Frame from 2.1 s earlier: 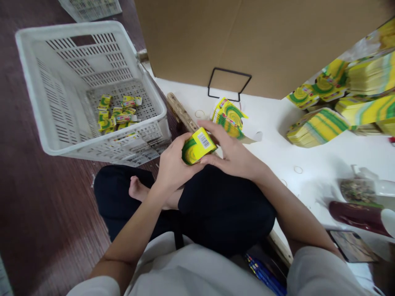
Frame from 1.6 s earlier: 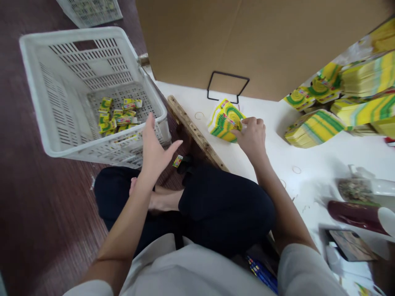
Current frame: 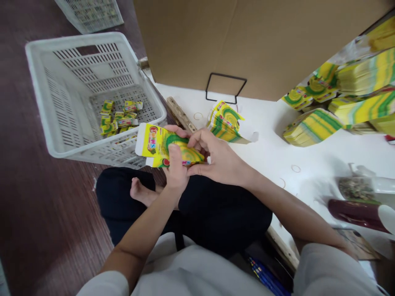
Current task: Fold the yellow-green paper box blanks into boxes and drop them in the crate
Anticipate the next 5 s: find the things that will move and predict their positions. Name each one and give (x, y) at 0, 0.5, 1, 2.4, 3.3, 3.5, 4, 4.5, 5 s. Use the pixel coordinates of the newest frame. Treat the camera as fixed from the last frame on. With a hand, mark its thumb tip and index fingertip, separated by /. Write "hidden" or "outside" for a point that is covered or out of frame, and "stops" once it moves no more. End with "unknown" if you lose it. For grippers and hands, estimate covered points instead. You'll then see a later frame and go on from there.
yellow-green paper box: (171, 146) (183, 139) (188, 137) (186, 141) (200, 143) (201, 144) (198, 147) (194, 145) (195, 148)
left hand: (166, 143)/(188, 127) (181, 140)/(177, 138) (185, 149)/(188, 140) (205, 155)/(186, 139) (211, 157)/(190, 125) (212, 158)/(193, 126) (208, 160)/(190, 131) (202, 156)/(188, 138) (204, 164)/(194, 142)
right hand: (184, 172)/(189, 149) (193, 145)/(200, 146) (196, 142)/(209, 143) (196, 147)/(206, 99) (201, 136)/(179, 130) (203, 132)/(182, 130) (192, 155)/(181, 125) (197, 152)/(183, 120) (199, 150)/(185, 132)

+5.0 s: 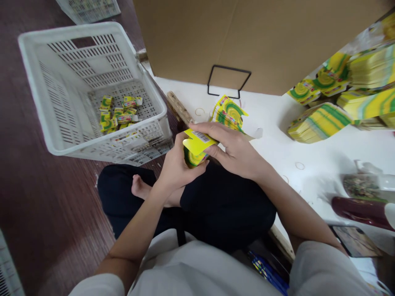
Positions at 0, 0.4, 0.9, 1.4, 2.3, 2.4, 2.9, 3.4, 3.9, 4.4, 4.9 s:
left hand: (206, 162)/(196, 140) (206, 162)/(198, 138) (206, 162)/(198, 137) (203, 161)/(197, 134) (204, 161)/(197, 133) (203, 161)/(197, 133) (196, 166)/(194, 140) (199, 162)/(191, 135) (199, 163)/(193, 138) (193, 145)/(180, 123) (182, 129)/(162, 111)
right hand: (202, 147)/(186, 129) (202, 149)/(187, 128) (203, 150)/(188, 133) (202, 151)/(189, 133) (202, 151)/(192, 136) (203, 153)/(192, 137) (201, 156)/(192, 150) (199, 155)/(185, 133) (201, 155)/(194, 140) (222, 125)/(219, 120) (228, 124)/(234, 117)

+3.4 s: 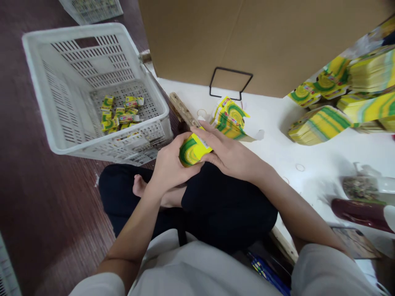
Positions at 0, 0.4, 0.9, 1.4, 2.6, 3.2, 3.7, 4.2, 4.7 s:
yellow-green paper box: (194, 149) (196, 150) (196, 140) hidden hidden hidden hidden hidden hidden
yellow-green paper box: (230, 117) (230, 117) (230, 117) (229, 115) (224, 101) (235, 129) (220, 135) (219, 126) (217, 132)
left hand: (201, 162)/(195, 135) (202, 163)/(196, 139) (196, 146)/(183, 123) (185, 129)/(164, 111) unknown
right hand: (203, 155)/(189, 133) (204, 155)/(197, 140) (224, 126)/(222, 121) (230, 125)/(236, 119) (214, 119)/(216, 105) (221, 131)/(227, 109) (215, 127)/(211, 109) (222, 126)/(218, 102) (215, 140)/(207, 131)

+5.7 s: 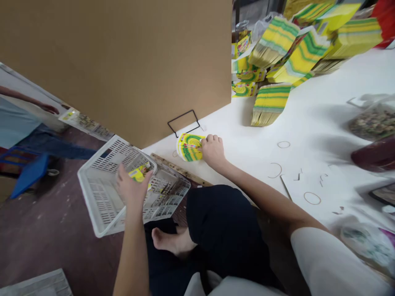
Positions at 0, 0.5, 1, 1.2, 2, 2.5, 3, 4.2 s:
yellow-green paper box: (191, 147) (163, 166) (162, 170) (165, 173) (172, 168) (179, 171) (183, 176) (171, 170)
left hand: (152, 170)/(124, 162) (158, 165)/(165, 153) (164, 167)/(166, 164) (165, 168)/(164, 172) (184, 178)/(167, 162) (189, 177)/(170, 160) (187, 182)/(176, 166) (180, 175)/(164, 165)
right hand: (198, 147)/(202, 143) (183, 171)/(180, 166) (174, 175)/(175, 165) (175, 183)/(173, 175) (176, 175)/(169, 177) (173, 163)/(168, 170) unknown

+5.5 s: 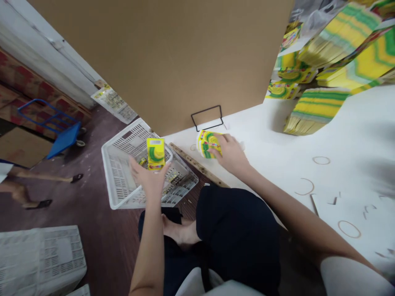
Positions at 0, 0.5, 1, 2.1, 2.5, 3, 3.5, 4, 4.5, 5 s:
yellow-green paper box: (210, 144) (211, 144) (175, 170) (188, 162) (190, 160) (198, 164) (208, 171) (197, 162) (191, 165) (194, 164)
left hand: (172, 164)/(140, 154) (198, 173)/(191, 161) (158, 163)/(173, 148) (185, 163)/(185, 158) (183, 163)/(174, 156) (206, 167)/(192, 153) (209, 172)/(204, 159) (204, 167)/(191, 156) (200, 173)/(188, 157) (202, 173)/(191, 157)
right hand: (209, 150)/(211, 138) (221, 148)/(221, 145) (195, 185)/(194, 173) (197, 171)/(195, 161) (203, 159)/(197, 160) (200, 156)/(198, 132) unknown

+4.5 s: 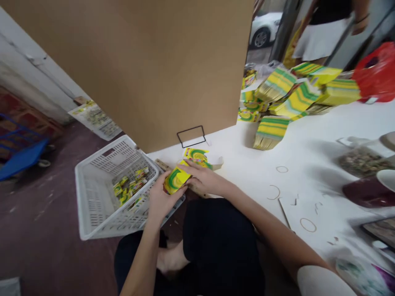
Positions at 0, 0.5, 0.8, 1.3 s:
yellow-green paper box: (177, 179) (179, 179) (180, 180) (183, 175)
right hand: (186, 180)/(176, 168) (187, 181)/(178, 177) (186, 179)/(179, 172) (186, 176)/(183, 155)

